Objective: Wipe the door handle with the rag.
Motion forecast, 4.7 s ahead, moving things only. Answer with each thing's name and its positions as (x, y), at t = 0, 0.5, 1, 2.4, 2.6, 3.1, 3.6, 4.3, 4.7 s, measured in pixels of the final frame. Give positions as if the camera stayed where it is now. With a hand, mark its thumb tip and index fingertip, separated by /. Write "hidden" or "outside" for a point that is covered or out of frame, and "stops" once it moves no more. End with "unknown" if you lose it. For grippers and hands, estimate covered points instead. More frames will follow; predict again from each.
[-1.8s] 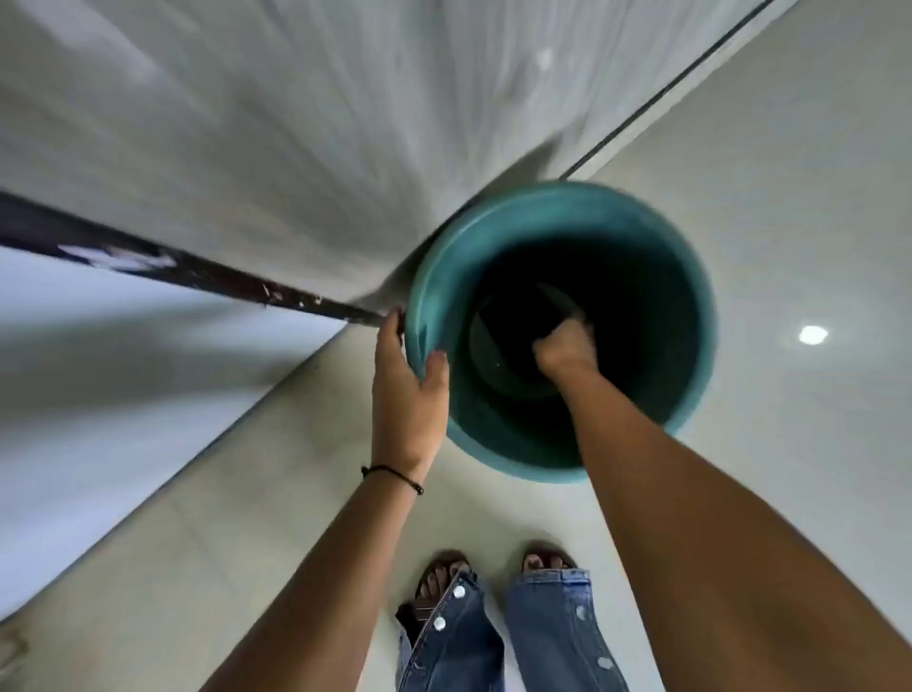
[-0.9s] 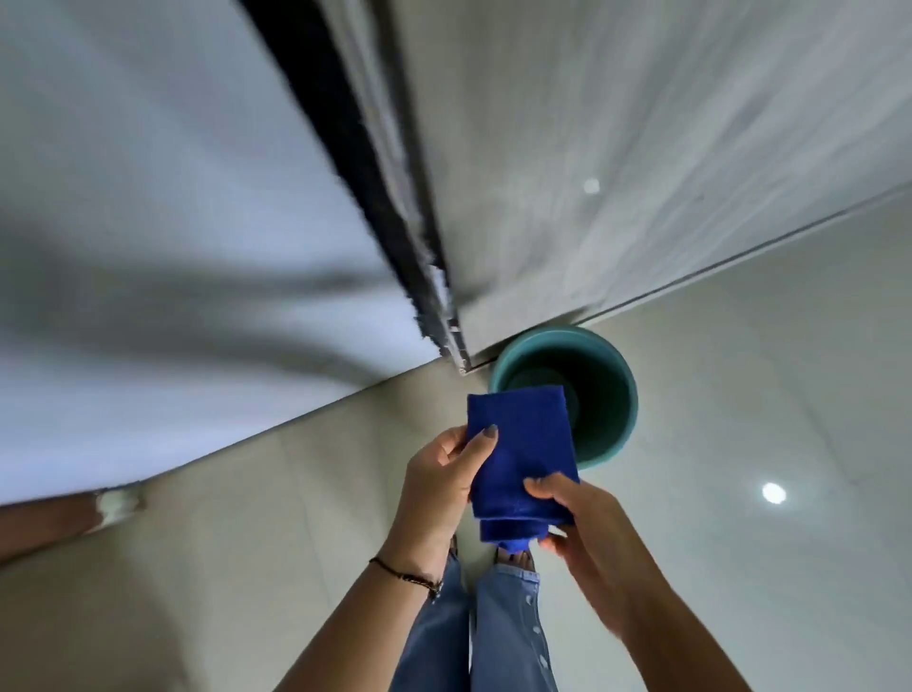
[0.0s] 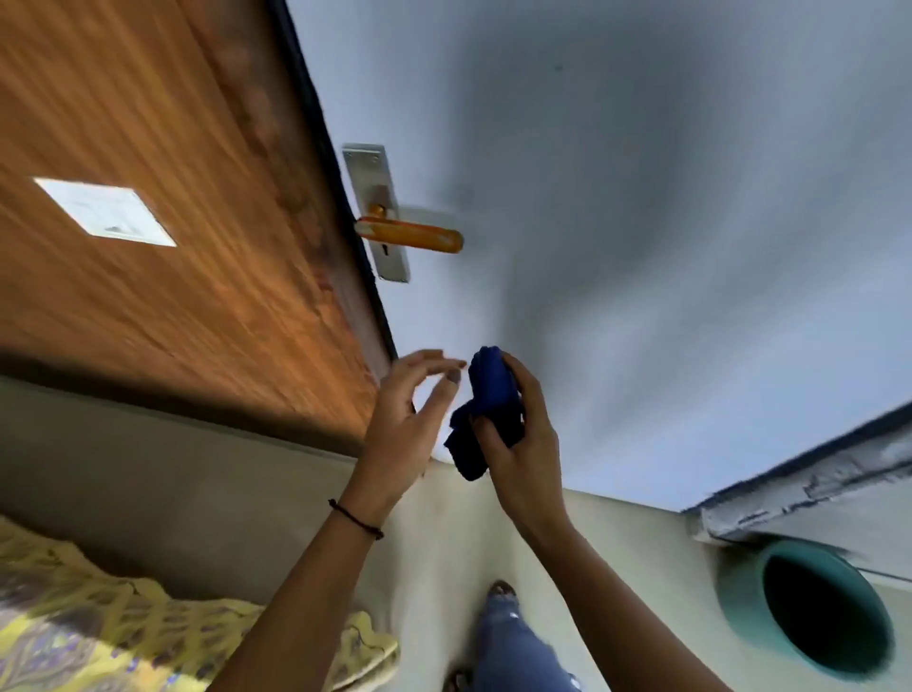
blue rag: (486, 410) (388, 198) (365, 218) (445, 235) (447, 249) (413, 242) (375, 243) (384, 242) (401, 273)
left hand: (456, 373)/(467, 362) (311, 183)/(251, 130) (312, 203)/(255, 127) (308, 207)/(259, 129) stops
right hand: (484, 421)/(500, 357) (386, 232)/(396, 176) (363, 240)/(384, 207) (438, 245)/(452, 237) (442, 244)/(451, 238) (422, 244)/(424, 227) (382, 247)/(392, 228) (373, 242)/(397, 239) (383, 282)/(419, 276)

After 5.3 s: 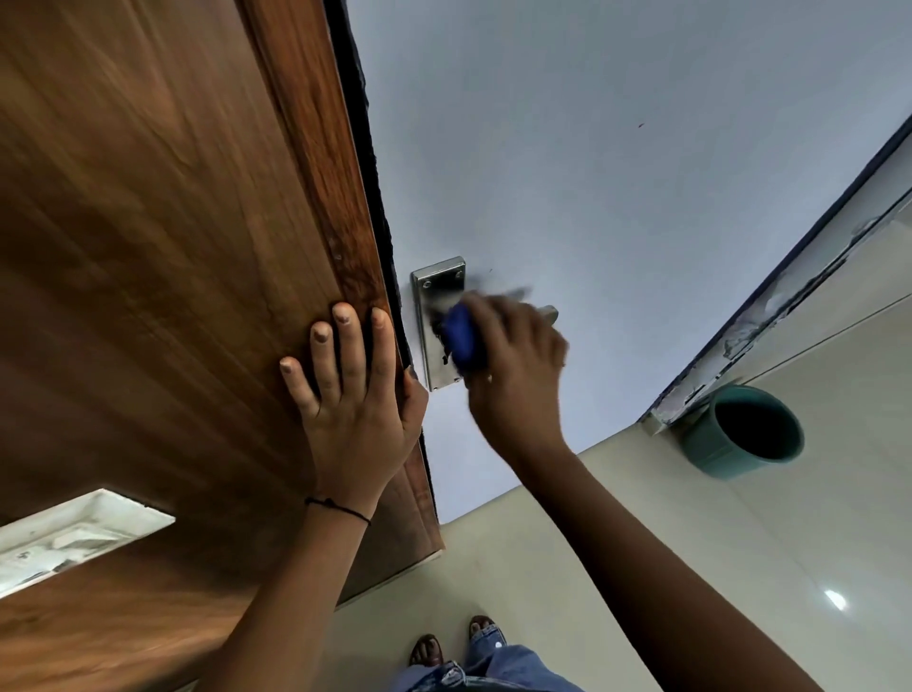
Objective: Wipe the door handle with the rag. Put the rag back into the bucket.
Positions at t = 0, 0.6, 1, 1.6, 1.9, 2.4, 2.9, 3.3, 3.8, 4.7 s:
blue rag: (462, 335) (440, 349) (447, 346) (457, 347) (492, 343) (537, 330) (545, 328) (605, 354) outside (841, 423)
left hand: (404, 364)/(370, 310) (405, 365)/(374, 310) (409, 365)/(373, 311) (407, 365)/(373, 310) (408, 366)/(372, 311) (406, 364)/(372, 309) (405, 367)/(372, 308) (509, 379)/(501, 298) outside (828, 424)/(826, 424)
right hand: (474, 362)/(470, 301) (453, 369)/(444, 321) (473, 362)/(452, 314) (484, 365)/(465, 311) (498, 350)/(489, 302) (534, 333)/(525, 293) (555, 326)/(542, 305) (603, 342)/(616, 334) outside (855, 426)/(844, 420)

